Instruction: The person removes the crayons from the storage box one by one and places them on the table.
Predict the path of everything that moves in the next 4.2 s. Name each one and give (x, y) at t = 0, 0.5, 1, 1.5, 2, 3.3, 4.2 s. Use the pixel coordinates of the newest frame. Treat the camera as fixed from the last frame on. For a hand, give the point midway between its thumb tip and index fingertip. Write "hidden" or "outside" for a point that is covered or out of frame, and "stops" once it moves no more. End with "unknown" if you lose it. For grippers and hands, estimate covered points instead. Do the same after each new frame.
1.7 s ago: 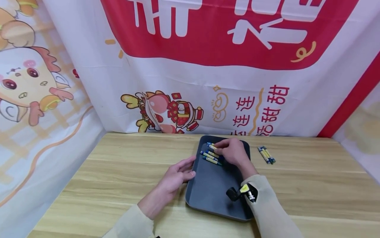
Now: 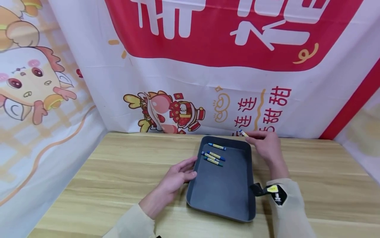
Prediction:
gray crayon with yellow wrapper: (245, 135) (256, 137) (263, 141) (265, 147) (269, 149) (270, 151) hidden
right hand: (243, 135) (254, 137) (261, 142) (263, 147) (267, 148) (269, 151) (257, 138)

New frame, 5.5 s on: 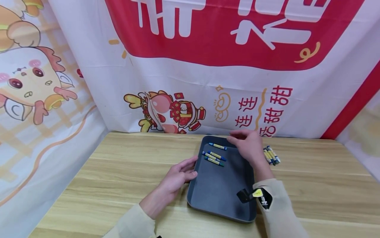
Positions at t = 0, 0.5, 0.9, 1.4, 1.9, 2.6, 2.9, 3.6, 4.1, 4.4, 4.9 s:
blue crayon with yellow wrapper: (216, 155) (216, 155) (216, 155) (216, 155) (216, 155) (214, 155) (214, 154) (215, 152) (216, 150) (215, 147) (221, 143)
right hand: (226, 134) (217, 138) (215, 142) (213, 147) (213, 151) (212, 154) (212, 154) (214, 151) (214, 149) (214, 146) (220, 142)

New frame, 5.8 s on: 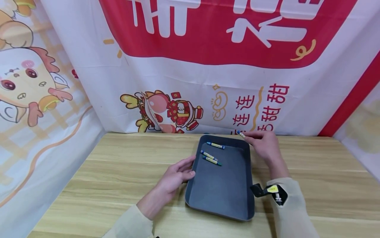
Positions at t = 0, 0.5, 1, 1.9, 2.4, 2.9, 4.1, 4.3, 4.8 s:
blue crayon with yellow wrapper: (243, 136) (255, 136) (265, 138) (271, 146) (271, 148) (272, 149) stops
right hand: (241, 135) (253, 135) (263, 137) (269, 145) (269, 146) (271, 146) (270, 145) (268, 142) (255, 137)

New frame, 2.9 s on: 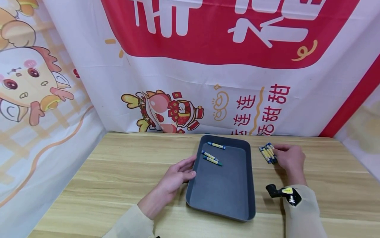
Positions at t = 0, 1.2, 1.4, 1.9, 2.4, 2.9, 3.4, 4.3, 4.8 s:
right hand: (272, 146) (271, 145) (269, 143) (256, 137) (243, 133) (226, 134) (209, 139) (208, 147) (208, 152)

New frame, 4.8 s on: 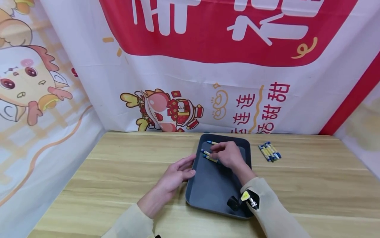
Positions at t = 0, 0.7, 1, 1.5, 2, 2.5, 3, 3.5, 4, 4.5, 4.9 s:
lavender-blue crayon with yellow wrapper: (208, 154) (209, 155) (210, 155) (210, 151) (211, 147) (212, 144) (220, 138) (235, 135) (246, 134) (259, 134) (268, 136)
right hand: (208, 151) (207, 154) (207, 154) (208, 150) (210, 147) (211, 144) (220, 138) (233, 134) (244, 132) (257, 132) (266, 135)

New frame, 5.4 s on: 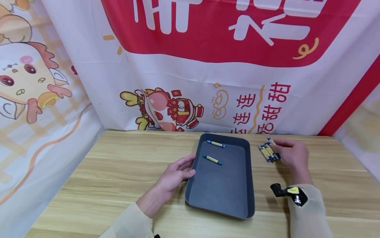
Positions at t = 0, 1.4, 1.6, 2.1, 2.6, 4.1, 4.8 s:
right hand: (271, 141) (272, 146) (272, 146) (271, 144) (265, 136) (220, 136) (212, 142)

